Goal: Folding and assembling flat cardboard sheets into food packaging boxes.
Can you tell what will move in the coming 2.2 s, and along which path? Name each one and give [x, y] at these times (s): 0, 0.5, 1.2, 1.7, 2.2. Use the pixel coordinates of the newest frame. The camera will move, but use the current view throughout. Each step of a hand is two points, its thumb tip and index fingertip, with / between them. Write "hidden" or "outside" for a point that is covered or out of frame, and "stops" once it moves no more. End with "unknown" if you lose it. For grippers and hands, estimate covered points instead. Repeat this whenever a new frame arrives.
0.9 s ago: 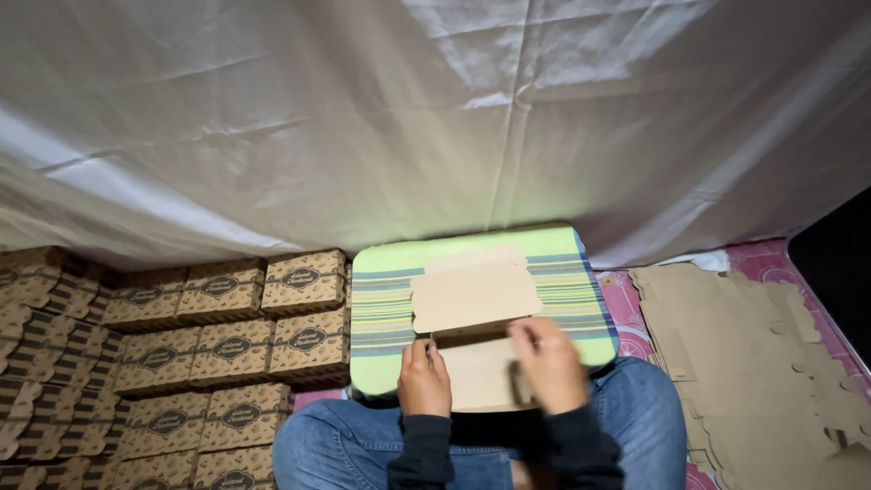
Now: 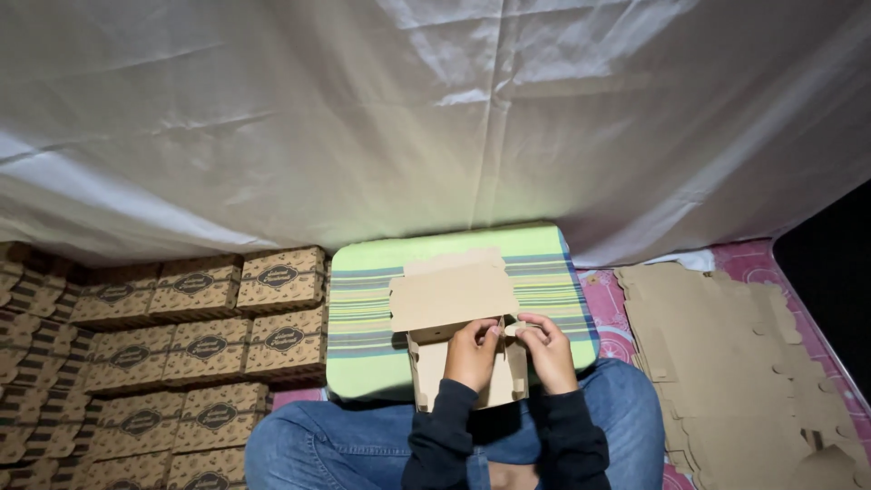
left hand: [496, 328]/[495, 324] [500, 333]/[497, 325] [506, 335]/[496, 329] [505, 334]/[495, 327] [509, 342]/[497, 335]

